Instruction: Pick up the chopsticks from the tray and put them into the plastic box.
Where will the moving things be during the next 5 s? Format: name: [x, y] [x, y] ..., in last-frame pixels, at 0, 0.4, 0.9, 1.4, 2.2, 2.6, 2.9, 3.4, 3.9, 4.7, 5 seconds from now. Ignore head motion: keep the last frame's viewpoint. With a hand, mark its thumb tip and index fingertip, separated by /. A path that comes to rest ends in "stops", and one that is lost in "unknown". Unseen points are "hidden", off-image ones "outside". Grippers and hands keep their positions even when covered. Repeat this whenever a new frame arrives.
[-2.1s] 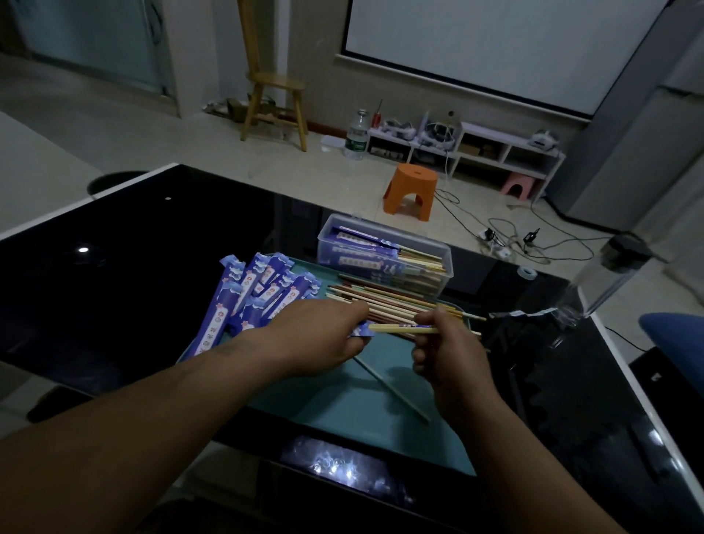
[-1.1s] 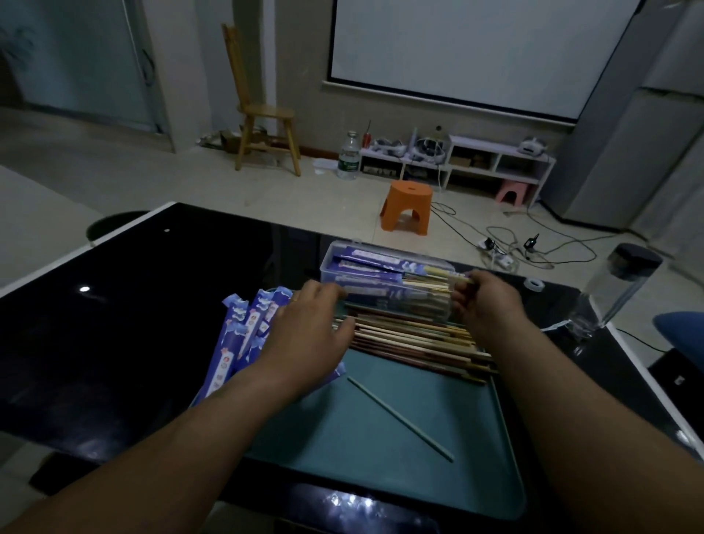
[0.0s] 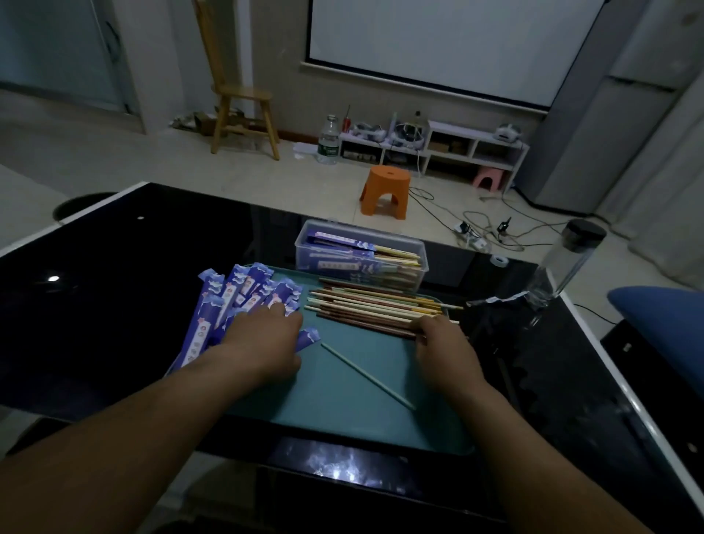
blue paper sleeve: [305, 339] [308, 338] [308, 342] [310, 341] [311, 345] [311, 349] [308, 324] [308, 336] [326, 322] [350, 324] [324, 320]
red chopstick pair with gold ends: [368, 326] [368, 326] [368, 326] [359, 338] [359, 339] [368, 339] [383, 317] [352, 380] [361, 365] [410, 311] [424, 282]
left hand: [301, 350]/[294, 327] [309, 337]/[300, 328] [308, 342]/[301, 335] [308, 343]/[305, 334] [309, 349]/[308, 337] [306, 353]/[303, 342] [306, 337]/[309, 326] [310, 349]/[308, 342] [328, 328]/[331, 323] [357, 329]/[341, 351] [342, 329]/[318, 334]
right hand: [422, 339]/[409, 331] [408, 330]/[405, 327] [405, 330]/[403, 330] [401, 334]/[394, 328] [398, 331]/[402, 334] [392, 349]/[399, 350] [407, 330]/[413, 330] [369, 385]/[376, 388] [373, 368]/[383, 361] [371, 312]/[359, 334] [397, 289]/[397, 315]

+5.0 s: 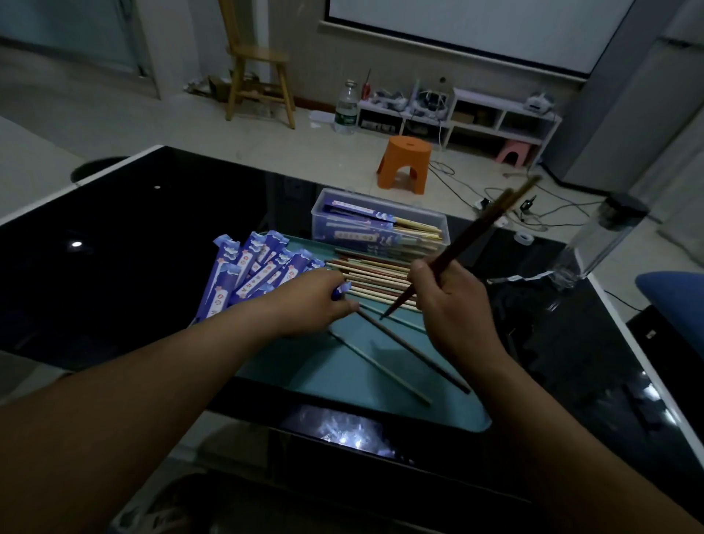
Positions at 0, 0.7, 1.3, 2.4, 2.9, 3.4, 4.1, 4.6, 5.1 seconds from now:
blue paper sleeve: [341, 290] [352, 295] [369, 295] [314, 343] [357, 299] [360, 291] [366, 213] [360, 224] [356, 224]
red chopstick pair with gold ends: [460, 247] [477, 260] [467, 268] [400, 295] [415, 284] [425, 288] [419, 222] [410, 228] [409, 229]
left hand: [359, 300]/[334, 304] [375, 308]/[337, 307] [383, 302]/[364, 301] [373, 318]/[374, 342] [364, 289]/[353, 308] [358, 304]/[355, 286] [328, 247]/[333, 219] [329, 248]/[334, 224] [333, 259]/[337, 255]
right hand: [420, 260]/[417, 287] [429, 255]/[415, 270] [403, 265]/[391, 281] [446, 258]/[427, 254] [448, 261]/[439, 274] [461, 274]/[451, 283] [453, 228]/[448, 228] [446, 237]/[447, 224] [441, 295]/[435, 300]

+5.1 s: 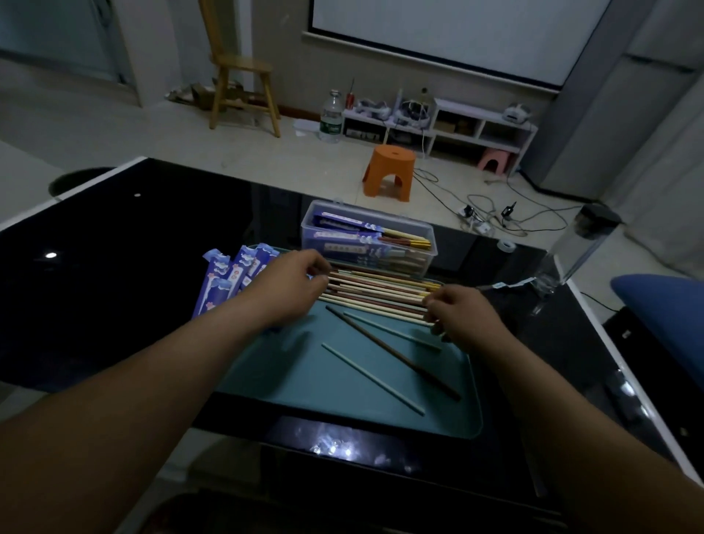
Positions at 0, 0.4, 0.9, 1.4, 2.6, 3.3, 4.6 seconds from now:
mint green chopstick: [373, 379] [373, 379] [379, 347] [362, 318] [393, 316] [398, 311] [401, 307]
mint green chopstick: [392, 331] [392, 331] [383, 313] [371, 313] [393, 314] [398, 309] [401, 304]
blue paper sleeve: hidden hidden hidden hidden [283, 287] [296, 284] [358, 318]
left hand: [325, 273]/[329, 268] [338, 351]/[347, 334] [335, 337]/[329, 337] [333, 282]/[334, 288] [283, 304]/[265, 294] [292, 285]/[284, 289] [366, 320]/[363, 323]
right hand: [431, 306]/[425, 311] [415, 339]/[408, 327] [414, 330]/[416, 339] [394, 326]/[387, 336] [417, 294]/[398, 308] [420, 288]/[402, 303] [404, 290]/[396, 297]

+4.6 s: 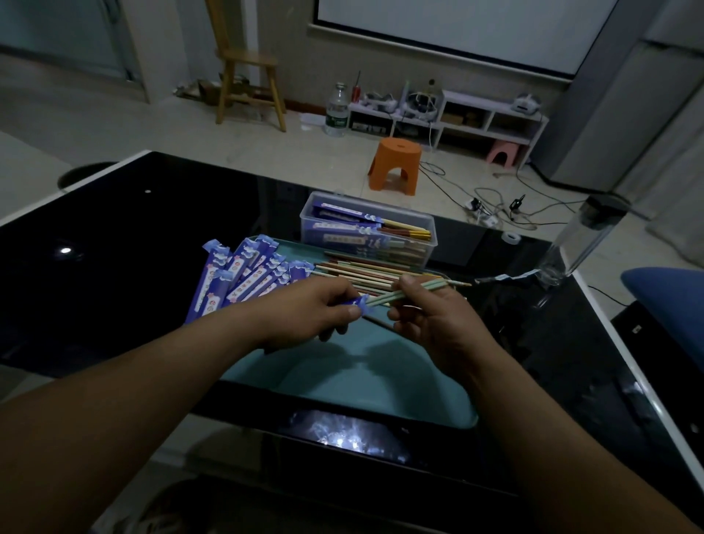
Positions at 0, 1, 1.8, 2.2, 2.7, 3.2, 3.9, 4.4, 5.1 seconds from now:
mint green chopstick: [396, 296] [417, 291] hidden hidden [400, 220] stops
mint green chopstick: [396, 293] [417, 288] hidden hidden [400, 219] stops
blue paper sleeve: [352, 306] [361, 289] [364, 273] [364, 207] [356, 220] stops
pale bamboo chopstick pair: [369, 296] [369, 296] [369, 296] [369, 296] [369, 296] [369, 296] [376, 310] [376, 303] [389, 293]
blue paper sleeve: [299, 272] [299, 272] [299, 272] [299, 272] [299, 272] [299, 272] [315, 289] [295, 258] [299, 259]
left hand: [361, 309]/[358, 312] [337, 282]/[333, 285] [328, 243]/[325, 240] [307, 217]/[311, 217] [312, 241]/[316, 241] [316, 280]/[321, 280] [316, 308]/[303, 308] [309, 258]/[301, 263] [313, 276]/[313, 279]
right hand: [400, 279]/[392, 286] [433, 273]/[413, 284] [414, 280]/[410, 282] [409, 220]/[401, 222] [422, 262]/[415, 270] [419, 321]/[409, 308] [397, 323]/[400, 325] [395, 313]/[402, 321] [425, 292]/[424, 299]

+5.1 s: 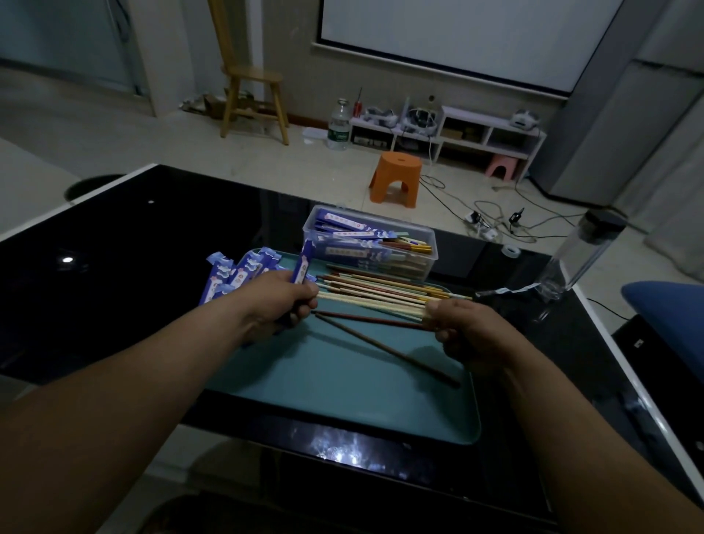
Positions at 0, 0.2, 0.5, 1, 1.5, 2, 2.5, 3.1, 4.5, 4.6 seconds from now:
pale bamboo chopstick pair: [391, 307] [409, 305] [429, 300] [415, 300] [480, 280] [476, 282] [441, 292] [400, 303] [416, 299] [416, 301]
blue paper sleeve: [301, 272] [322, 284] [349, 298] [350, 309] [350, 314] [353, 312] [374, 317] [354, 325] [351, 300] [351, 301]
left hand: [314, 289]/[315, 292] [331, 306]/[330, 309] [346, 298]/[341, 323] [357, 315]/[349, 315] [362, 324]/[356, 310] [363, 323]/[359, 312] [376, 321]/[371, 325] [364, 323]/[357, 329] [332, 279]/[321, 300] [335, 284]/[321, 303]
right hand: [426, 306]/[425, 313] [440, 282]/[432, 298] [425, 277]/[415, 306] [391, 289]/[397, 320] [462, 262]/[443, 282] [459, 262]/[439, 281] [406, 277]/[403, 304] [439, 268]/[421, 279] [450, 284]/[427, 293] [446, 286]/[424, 295]

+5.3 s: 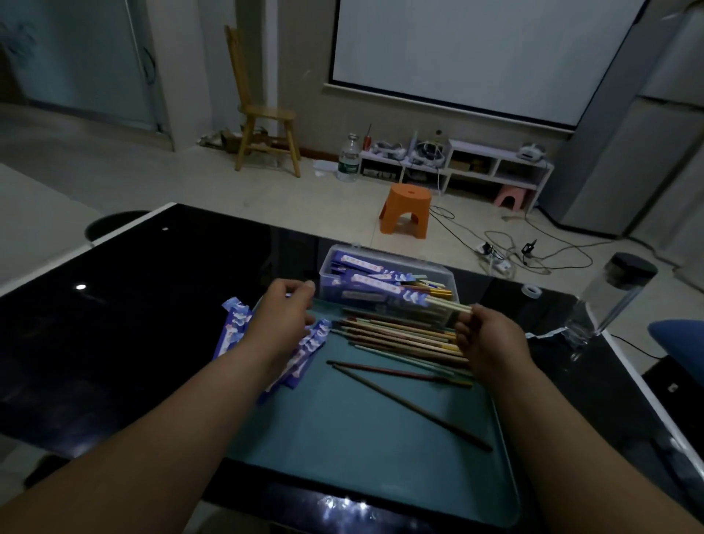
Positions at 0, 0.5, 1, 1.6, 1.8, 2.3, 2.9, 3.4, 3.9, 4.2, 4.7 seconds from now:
pale bamboo chopstick pair: [442, 304] [415, 281] [421, 285] stops
blue paper sleeve: [380, 288] [363, 270] stops
mint green chopstick pair: [405, 360] [405, 360] [405, 360] [405, 360] [405, 360] [405, 360] [409, 419] [416, 414] [447, 390] [419, 394] [396, 366]
red chopstick with gold end: [400, 373] [400, 373] [400, 373] [400, 373] [400, 373] [414, 431] [421, 479] stops
red chopstick with gold end: hidden hidden hidden hidden hidden [410, 396] [425, 422] stops
left hand: [310, 279]/[312, 287] [333, 284]/[336, 291] [356, 341]/[365, 339] [371, 364]/[372, 352] [369, 370]/[372, 364] [359, 396]/[360, 387] [368, 385]/[374, 369] [382, 381]/[384, 376] [372, 365]/[377, 350] [328, 340]/[327, 336] [371, 374]/[369, 378]
right hand: [470, 311]/[471, 311] [451, 284]/[436, 282] [456, 371]/[443, 367] [449, 369]/[439, 363] [441, 367]/[436, 365] [430, 393]/[419, 384] [411, 417]/[430, 420] [421, 384]/[416, 384] [446, 319]/[440, 346] [397, 337]/[412, 359] [371, 319]/[384, 332]

